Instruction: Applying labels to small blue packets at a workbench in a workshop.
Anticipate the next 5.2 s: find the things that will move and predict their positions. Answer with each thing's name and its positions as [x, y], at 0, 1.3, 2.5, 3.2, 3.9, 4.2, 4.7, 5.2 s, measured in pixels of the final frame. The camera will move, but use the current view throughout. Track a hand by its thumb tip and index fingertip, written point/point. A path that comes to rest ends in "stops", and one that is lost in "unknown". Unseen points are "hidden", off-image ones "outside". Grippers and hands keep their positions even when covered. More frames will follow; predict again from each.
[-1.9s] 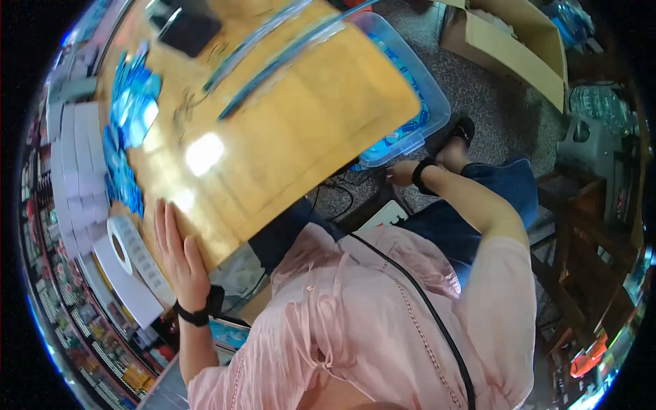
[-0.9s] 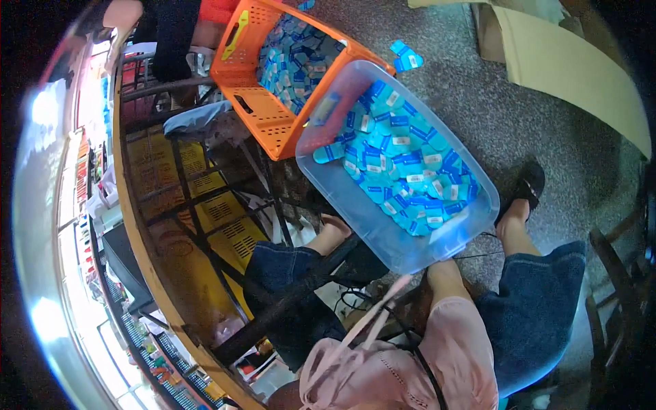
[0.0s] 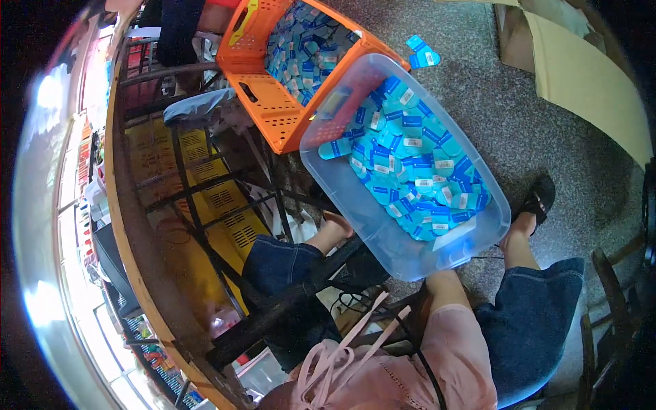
blue tag packet: hidden hidden hidden hidden hidden hidden [176, 305] [202, 358]
bunch of blue tag packets: [177, 310] [177, 310] [177, 310] [177, 310] [172, 314] [180, 316] [185, 327] [187, 338]
small cluster of blue tag packets: [422, 53] [444, 32] hidden hidden hidden hidden hidden hidden
left hand: [340, 200]/[354, 195] [224, 353]/[214, 336] unknown
right hand: [497, 224]/[499, 218] [441, 79]/[445, 76] [486, 253]/[497, 229] [475, 208]/[477, 201] [240, 386]/[228, 385] [232, 361]/[219, 358] [234, 364]/[225, 361] [232, 355]/[213, 340]

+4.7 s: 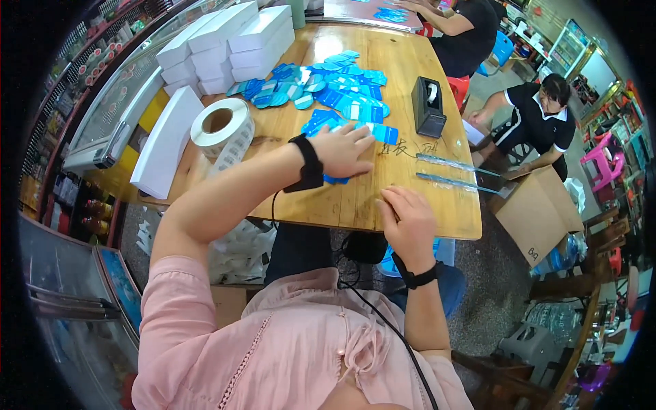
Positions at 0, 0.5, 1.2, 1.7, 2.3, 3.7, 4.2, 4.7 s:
blue tag packet: [379, 133] [366, 170] [375, 191] [378, 182] [378, 182] [382, 186] stops
blue tag packet: hidden [340, 156] [345, 181] [336, 187] [350, 188] [352, 182] stops
bunch of blue tag packets: [328, 133] [314, 136] [288, 133] stops
left hand: [367, 168]/[365, 138] [310, 169]/[327, 146] [328, 201]/[333, 188] [329, 178]/[333, 163] [312, 226]/[318, 200] [314, 211]/[320, 196] [316, 211]/[324, 193] [220, 185]/[210, 169]
right hand: [382, 203]/[386, 194] [354, 197]/[366, 174] [377, 203]/[371, 190] [343, 217]/[344, 195] [356, 214]/[360, 195] [377, 211]/[379, 192] [387, 208]/[388, 191] [380, 205]/[381, 183]

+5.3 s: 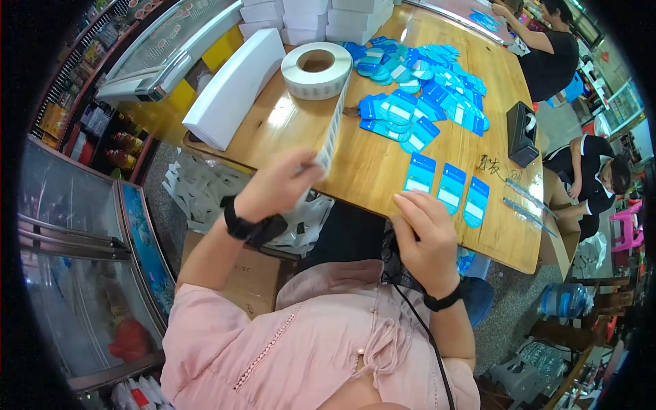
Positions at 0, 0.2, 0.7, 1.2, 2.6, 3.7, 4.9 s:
white barcode sticker: hidden hidden hidden [373, 219] [471, 235] [480, 217] [470, 216]
left hand: [318, 171]/[311, 165] [321, 203]/[317, 197] [304, 203]/[304, 196] [358, 217]/[357, 216] [435, 224]/[444, 215] [444, 251]/[466, 224] [439, 254]/[465, 227]
right hand: [397, 217]/[398, 196] [348, 213]/[350, 198] [343, 207]/[343, 200] [377, 229]/[385, 212] [476, 247]/[481, 243] [493, 218]/[492, 220] [482, 215]/[481, 218]

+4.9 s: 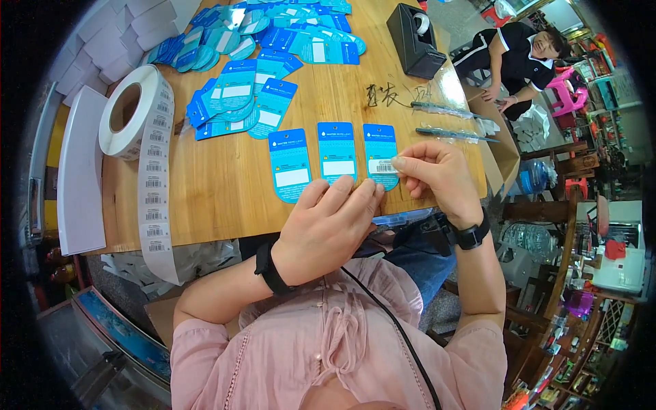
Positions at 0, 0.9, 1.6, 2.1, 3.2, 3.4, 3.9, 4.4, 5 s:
blue tag packet: [381, 156] [381, 156] [383, 157] [398, 229] hidden hidden hidden hidden hidden
blue tag packet: [337, 154] [337, 154] [337, 154] [337, 154] [337, 154] [337, 154] [337, 154] [337, 154] [356, 160]
white barcode sticker: [382, 166] [381, 166] [383, 166] [404, 236] hidden hidden hidden hidden hidden
white barcode sticker: hidden hidden hidden hidden hidden [187, 240] [206, 261] [312, 236] [360, 168]
left hand: [363, 226]/[378, 187] [361, 225]/[378, 186] [357, 218]/[375, 185] [350, 228]/[363, 191] [181, 251]/[179, 238] [190, 251]/[187, 240] [193, 262]/[192, 261] [296, 243]/[295, 240] [341, 225]/[348, 189]
right hand: [396, 160]/[397, 161] [393, 160]/[395, 161] [404, 164]/[412, 150] [412, 241]/[409, 233] [232, 257]/[225, 251] [201, 247]/[195, 240] [227, 266]/[216, 266] [323, 237]/[320, 224] [381, 163]/[380, 164]

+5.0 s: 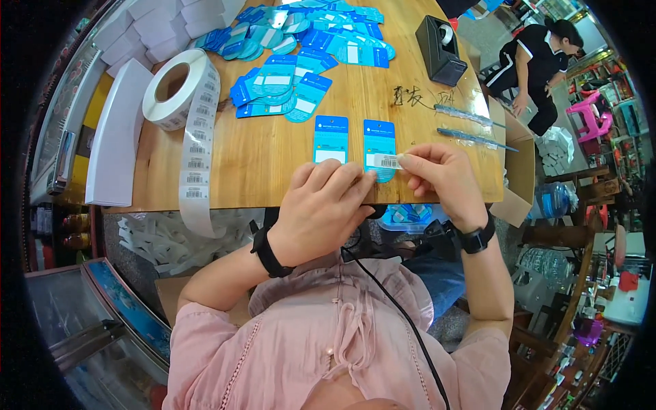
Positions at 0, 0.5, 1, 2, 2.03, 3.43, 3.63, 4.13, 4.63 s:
blue tag packet: [330, 143] [330, 143] [330, 143] [330, 143] [330, 143] [347, 144] [357, 156] stops
left hand: [362, 213]/[371, 177] [364, 215]/[372, 177] [363, 216]/[373, 176] [358, 213]/[371, 177] [357, 212]/[370, 176] [334, 204]/[335, 164] [319, 207]/[317, 165] [210, 204]/[210, 196] [191, 204]/[190, 198]
right hand: [404, 157]/[403, 160] [396, 157]/[396, 161] [399, 153]/[399, 159] [392, 162]/[402, 145] [391, 162]/[403, 138] [455, 214]/[465, 200] [417, 221]/[422, 202] [254, 220]/[249, 211] [234, 194]/[224, 186]

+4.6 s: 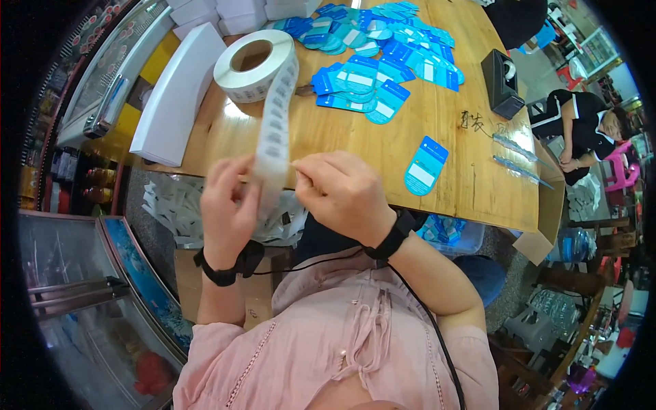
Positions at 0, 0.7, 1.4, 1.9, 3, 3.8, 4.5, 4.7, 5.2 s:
blue tag packet: [425, 166] [425, 166] [428, 167] [430, 167] [429, 169] [460, 249] hidden hidden hidden
blue tag packet: [387, 102] [387, 102] [387, 102] [387, 102] [387, 102] [396, 112] [449, 190] stops
white barcode sticker: [290, 165] [365, 207] [449, 183] [430, 180] [429, 180] hidden hidden hidden hidden
left hand: [251, 177]/[251, 171] [351, 204]/[349, 200] [409, 229]/[426, 196] [408, 226]/[426, 196] [407, 224]/[429, 198] [388, 190]/[385, 141] [369, 203]/[362, 151] [251, 156]/[222, 127] [267, 175]/[268, 165]
right hand: [303, 177]/[298, 167] [378, 214]/[383, 205] [461, 183]/[458, 183] [444, 175]/[442, 180] [432, 177]/[437, 178] [463, 259]/[460, 250] [419, 238]/[418, 228] [364, 225]/[363, 212] [280, 170]/[279, 159]

